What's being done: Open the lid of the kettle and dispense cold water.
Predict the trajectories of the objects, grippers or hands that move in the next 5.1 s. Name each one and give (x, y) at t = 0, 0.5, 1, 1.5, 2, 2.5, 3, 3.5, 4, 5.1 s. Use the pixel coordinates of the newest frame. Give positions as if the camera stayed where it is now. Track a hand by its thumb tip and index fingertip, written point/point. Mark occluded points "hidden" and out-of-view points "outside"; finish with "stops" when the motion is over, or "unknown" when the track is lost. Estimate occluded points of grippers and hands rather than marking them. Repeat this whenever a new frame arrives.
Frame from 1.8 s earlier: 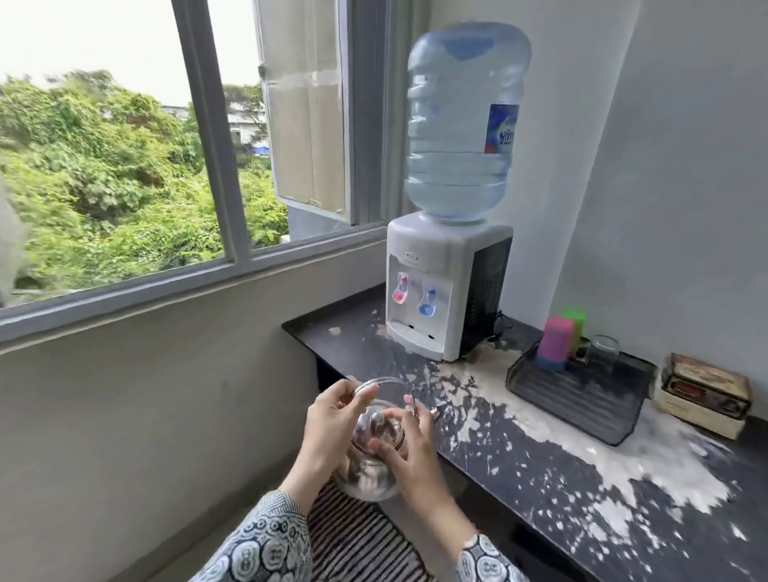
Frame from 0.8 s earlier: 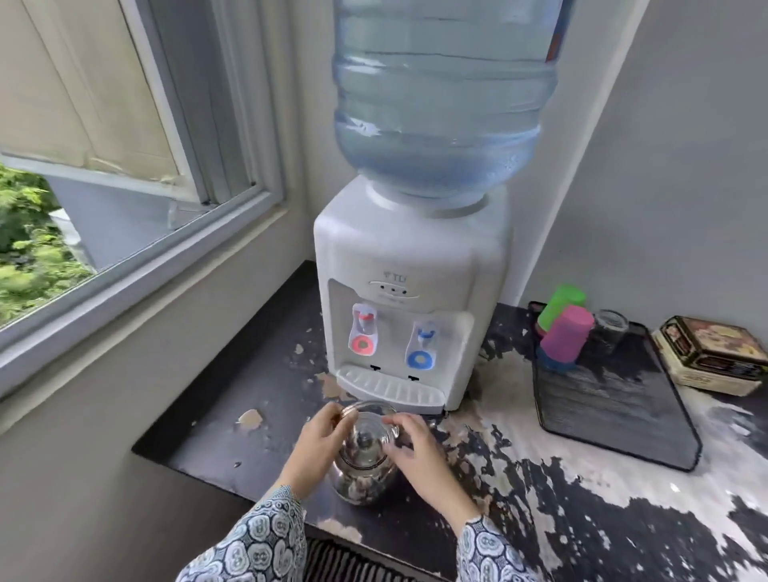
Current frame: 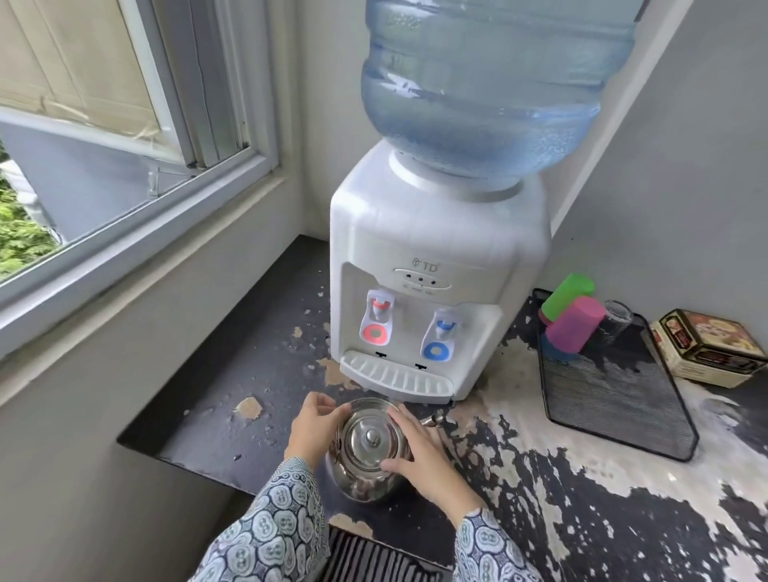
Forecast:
stainless steel kettle: (368, 455) (366, 446) (367, 448) (370, 447) (366, 451) (367, 451) (370, 451) (372, 450) (372, 449) (370, 435)
left hand: (351, 402)/(338, 407) (378, 465)/(358, 405) (379, 460)/(357, 402) (374, 466)/(360, 408) (376, 466)/(358, 409) (384, 466)/(359, 411) (383, 468)/(354, 401) (376, 467)/(357, 409) (378, 460)/(355, 411) (401, 457)/(355, 400)
right hand: (381, 461)/(387, 401) (362, 441)/(366, 403) (370, 439)/(363, 406) (369, 435)/(358, 407) (340, 428)/(359, 416) (348, 427)/(363, 416) (351, 420)/(362, 411) (348, 411)/(358, 415) (349, 409)/(359, 417) (358, 415)/(377, 421)

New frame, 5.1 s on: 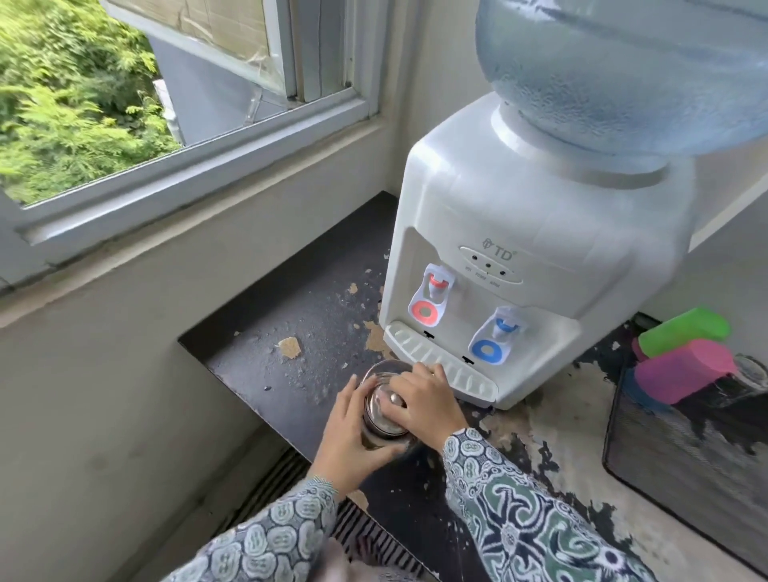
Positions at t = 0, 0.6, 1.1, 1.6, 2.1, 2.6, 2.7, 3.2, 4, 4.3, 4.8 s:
left hand: (413, 450)/(383, 375) (418, 433)/(377, 381) (415, 436)/(376, 378) (414, 435)/(376, 378) (412, 434)/(381, 379) (405, 441)/(387, 379) (406, 440)/(386, 378) (407, 442)/(385, 376) (402, 443)/(391, 376) (397, 444)/(390, 379) (404, 442)/(405, 371)
right hand: (382, 390)/(401, 403) (384, 386)/(400, 403) (382, 391)/(402, 400) (383, 385)/(403, 401) (384, 385)/(405, 399) (386, 387)/(390, 377) (387, 385)/(391, 377) (386, 386)/(386, 378) (383, 388)/(369, 389) (382, 396)/(355, 389) (358, 393)/(351, 398)

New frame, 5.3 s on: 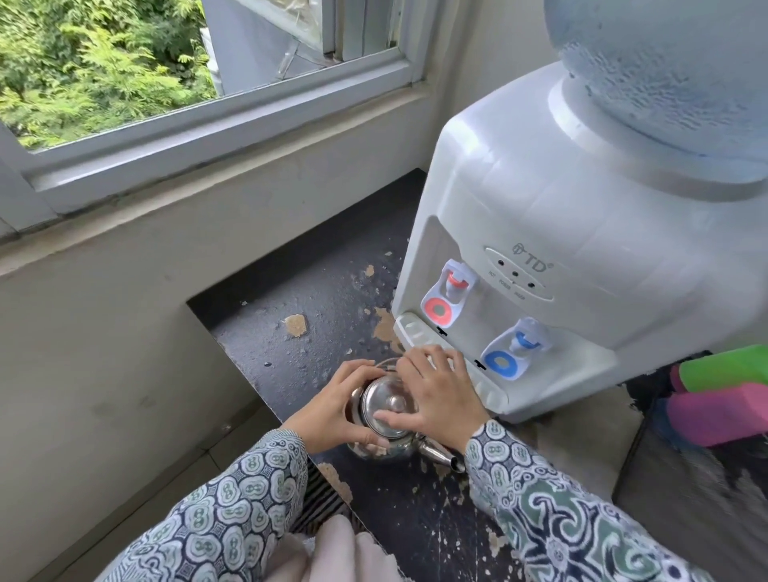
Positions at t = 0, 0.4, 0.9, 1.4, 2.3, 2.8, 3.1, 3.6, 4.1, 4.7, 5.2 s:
stainless steel kettle: (385, 420) (385, 420) (386, 417) (387, 417) (393, 423) (382, 417) (404, 425) (398, 417) (420, 412) (441, 391) (437, 403)
round steel kettle lid: (390, 404) (389, 403) (391, 398) (391, 400) (383, 396) (326, 360) (340, 362) (338, 375) stops
left hand: (392, 447)/(393, 374) (392, 447)/(394, 377) (391, 441)/(391, 369) (392, 443)/(394, 368) (407, 434)/(403, 355) (344, 386)/(335, 337) (354, 390)/(347, 340) (351, 409)/(351, 346) (403, 469)/(422, 340) (419, 447)/(430, 343) (429, 395)/(448, 351)
right hand: (376, 412)/(402, 378) (376, 388)/(405, 389) (384, 376)/(403, 382) (383, 383)/(402, 383) (419, 386)/(433, 369) (429, 396)/(431, 394) (449, 398)/(449, 401) (442, 379)/(446, 389) (466, 363)/(467, 367) (498, 371)/(503, 359) (500, 411)/(507, 418)

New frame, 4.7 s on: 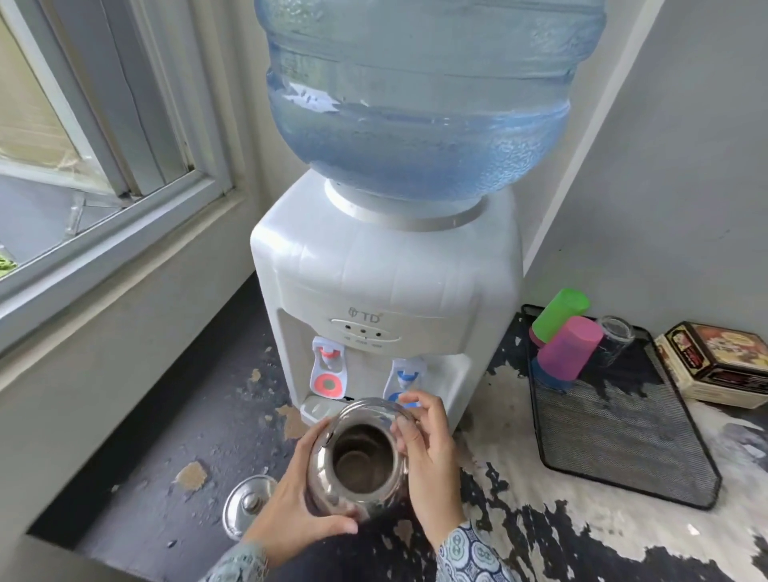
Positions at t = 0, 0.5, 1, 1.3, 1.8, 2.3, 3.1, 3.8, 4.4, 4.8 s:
stainless steel kettle: (359, 462) (364, 474) (377, 464) (371, 463) (390, 434) stops
blue dispenser tap lever: (402, 397) (402, 397) (402, 397) (402, 397) (402, 397) (402, 397) (413, 407) stops
left hand: (364, 531)/(333, 420) (352, 471)/(353, 418) (370, 429)/(357, 404) (302, 449)/(325, 430) (392, 519)/(346, 416) (394, 485)/(335, 411) (394, 486)/(346, 399) (395, 490)/(345, 400) (395, 489)/(346, 405) (389, 479)/(349, 404)
right hand: (397, 415)/(394, 403) (419, 447)/(426, 450) (395, 492)/(403, 452) (384, 494)/(405, 455) (384, 448)/(408, 440) (417, 412)/(420, 396) (428, 387)/(448, 425) (430, 392)/(440, 429) stops

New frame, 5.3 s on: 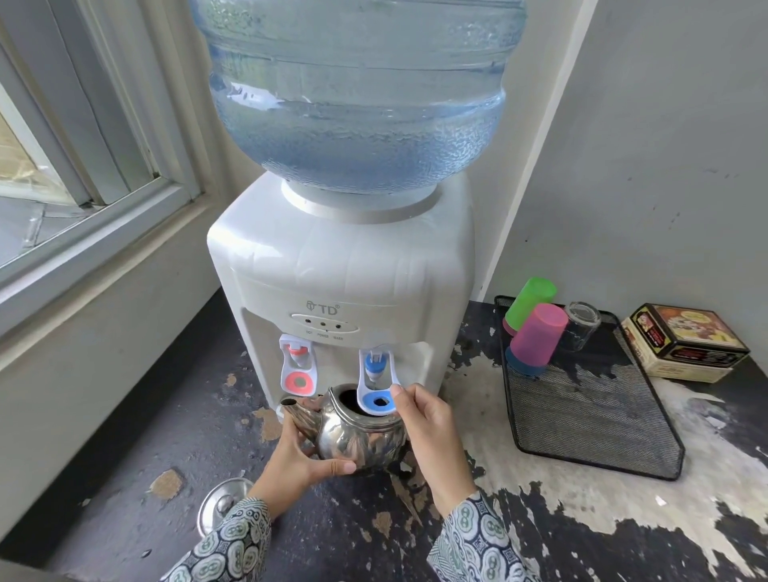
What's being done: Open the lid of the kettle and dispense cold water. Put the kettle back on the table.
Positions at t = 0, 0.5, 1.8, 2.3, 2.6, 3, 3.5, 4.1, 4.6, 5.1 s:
stainless steel kettle: (360, 430) (361, 430) (362, 430) (363, 432) (363, 431) (364, 437) (344, 472) (319, 492) (318, 502) (324, 501)
round steel kettle lid: (226, 506) (226, 506) (226, 506) (226, 506) (226, 506) (226, 506) (226, 506) (190, 507) (256, 494) (293, 494)
left hand: (361, 477)/(327, 407) (358, 487)/(327, 405) (359, 487)/(328, 404) (365, 492)/(334, 414) (367, 491)/(333, 414) (354, 498)/(324, 426) (257, 500)/(273, 464) (242, 483)/(228, 490) (323, 457)/(306, 455) (339, 481)/(331, 467)
right hand: (392, 384)/(407, 421) (392, 385)/(403, 422) (393, 390)/(397, 417) (387, 402)/(393, 421) (388, 403)/(391, 410) (390, 418)/(405, 421) (377, 460)/(379, 449) (355, 478)/(350, 460) (348, 481)/(353, 458) (357, 500)/(354, 466)

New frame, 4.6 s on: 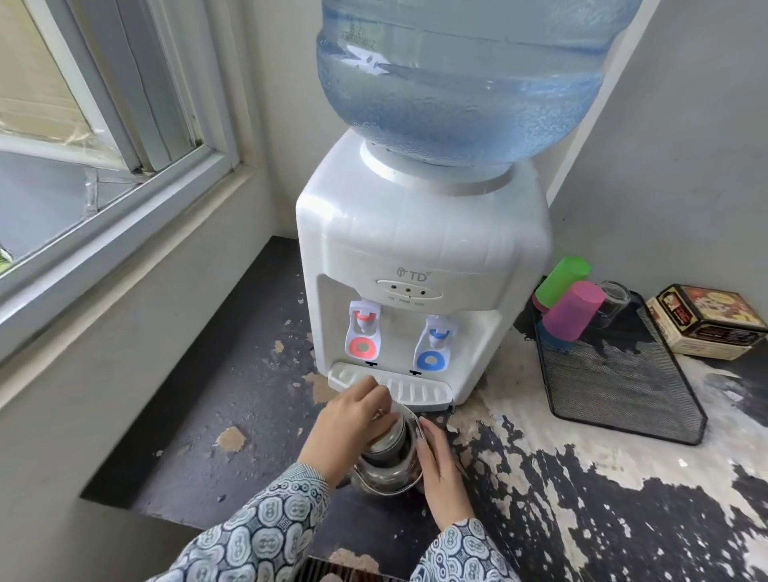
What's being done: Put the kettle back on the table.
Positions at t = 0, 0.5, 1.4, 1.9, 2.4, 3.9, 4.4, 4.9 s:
stainless steel kettle: (385, 455) (392, 454) (377, 464) (394, 501) outside hidden hidden hidden
round steel kettle lid: (382, 434) (392, 439) (372, 454) (408, 502) outside hidden hidden hidden
left hand: (397, 413)/(380, 411) (404, 436)/(395, 425) (362, 490)/(361, 422) (369, 462)/(376, 463) outside unknown
right hand: (414, 436)/(412, 417) (425, 452)/(416, 424) (385, 447)/(403, 445) (411, 465)/(434, 470) outside unknown

